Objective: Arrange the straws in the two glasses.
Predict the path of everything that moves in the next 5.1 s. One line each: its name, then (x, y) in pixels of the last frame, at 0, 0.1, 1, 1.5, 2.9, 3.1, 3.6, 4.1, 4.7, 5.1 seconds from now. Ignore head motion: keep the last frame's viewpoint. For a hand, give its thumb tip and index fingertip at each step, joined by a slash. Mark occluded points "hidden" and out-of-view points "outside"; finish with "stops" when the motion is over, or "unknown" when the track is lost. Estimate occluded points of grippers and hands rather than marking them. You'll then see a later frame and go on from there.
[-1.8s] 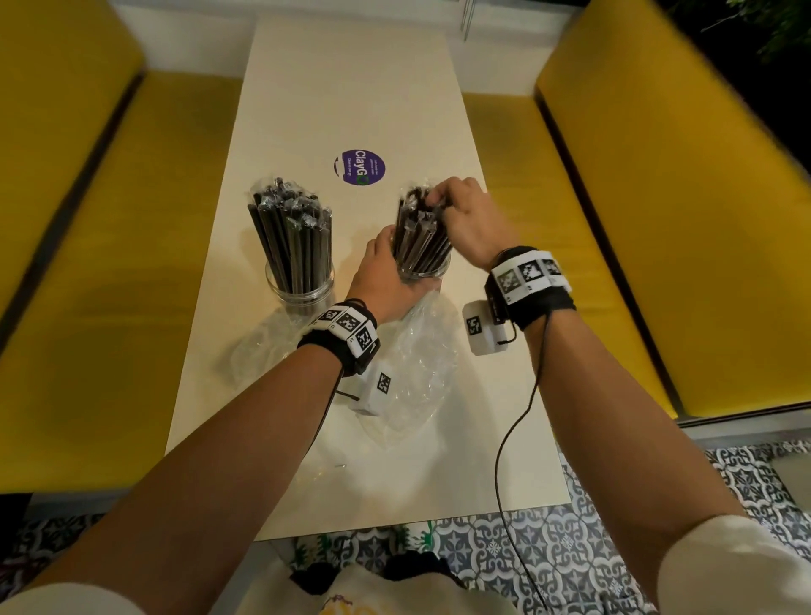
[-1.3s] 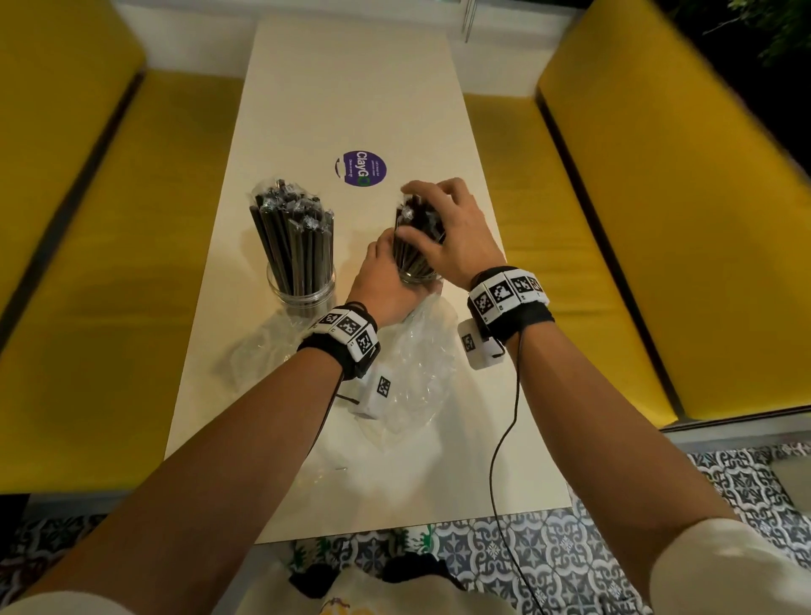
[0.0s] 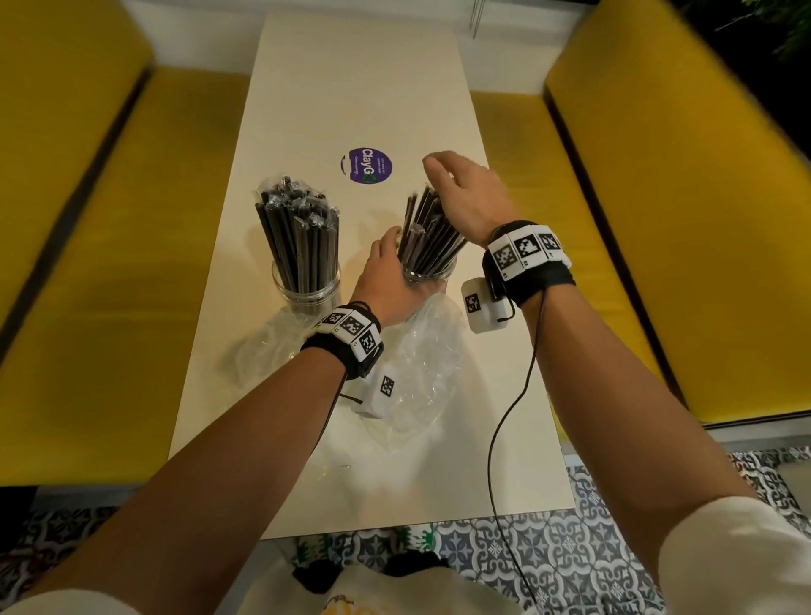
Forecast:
bunch of black wrapped straws: (430, 236) (429, 236) (421, 240) (426, 237) (421, 243) (390, 235) stops
bunch of black wrapped straws: (300, 238) (300, 238) (300, 238) (300, 238) (300, 238) (300, 238) (276, 241) (278, 242) (288, 243) (288, 255)
left hand: (442, 281)/(399, 232) (443, 280)/(399, 231) (438, 280)/(393, 230) (442, 282)/(394, 229) (410, 255)/(396, 237) (314, 244)/(315, 253) (341, 289)/(292, 255) (340, 287)/(285, 257) stops
right hand: (425, 157)/(423, 163) (408, 178)/(425, 152) (405, 191)/(402, 185) (432, 175)/(417, 175) (425, 162)/(413, 162) (355, 171)/(345, 165) (306, 208)/(306, 203) (287, 213)/(296, 187) (290, 193)/(301, 171) (263, 214)/(266, 206)

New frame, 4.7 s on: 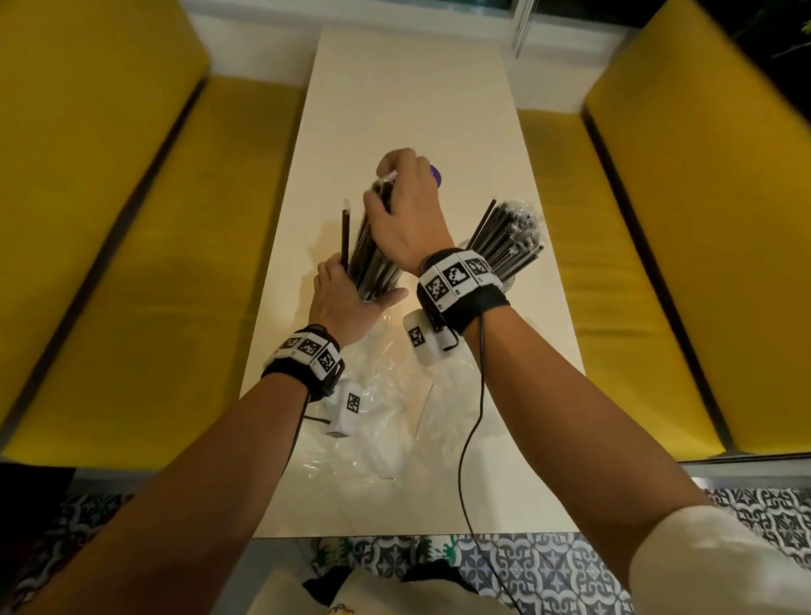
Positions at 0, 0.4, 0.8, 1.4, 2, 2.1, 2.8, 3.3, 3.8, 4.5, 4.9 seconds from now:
bunch of black wrapped straws: (373, 249) (370, 260) (373, 254) (363, 251) (363, 251) (363, 253) (368, 259) (372, 271) (367, 254) stops
right hand: (370, 201)/(381, 181) (343, 220)/(344, 212) (356, 179)/(353, 186) (369, 233)/(366, 201) (376, 228)/(377, 211) (360, 237)/(366, 190) (332, 205)/(341, 175) (352, 217)/(352, 226) (363, 227)/(369, 186) (351, 216)/(358, 210) (359, 209)/(349, 197)

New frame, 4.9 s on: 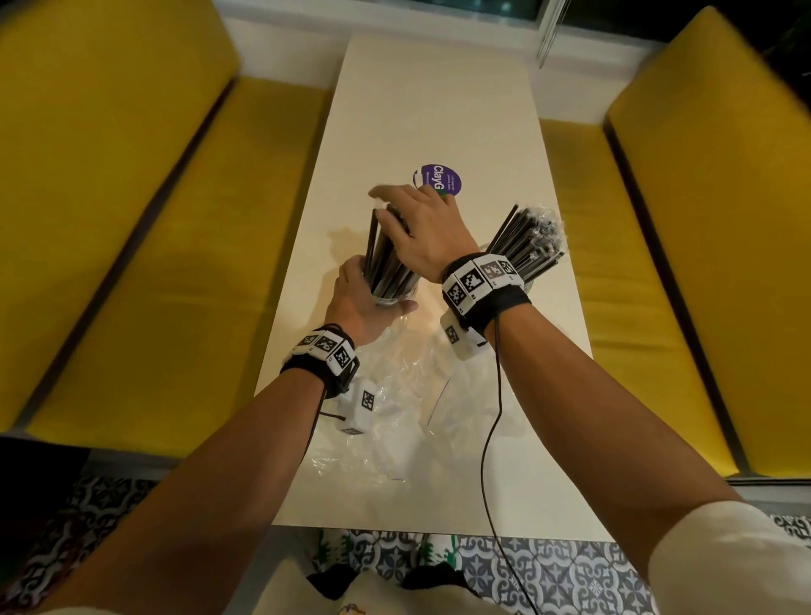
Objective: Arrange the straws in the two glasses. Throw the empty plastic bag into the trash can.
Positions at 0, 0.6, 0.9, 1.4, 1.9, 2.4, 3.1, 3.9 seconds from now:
clear plastic bag: (414, 398) (414, 398) (414, 398) (414, 398) (414, 398) (422, 392) (434, 393) (400, 367)
left hand: (417, 305)/(369, 267) (413, 303)/(364, 261) (416, 304)/(366, 260) (410, 304)/(341, 246) (391, 391)/(360, 352) (412, 373)/(411, 366) (427, 374)/(432, 362) (395, 363)/(389, 355)
right hand: (384, 208)/(375, 196) (387, 206)/(376, 209) (416, 203)/(402, 202) (438, 212)/(421, 211) (480, 370)/(491, 355) (447, 368)/(443, 374) (453, 356)/(443, 332) (441, 354)/(420, 348)

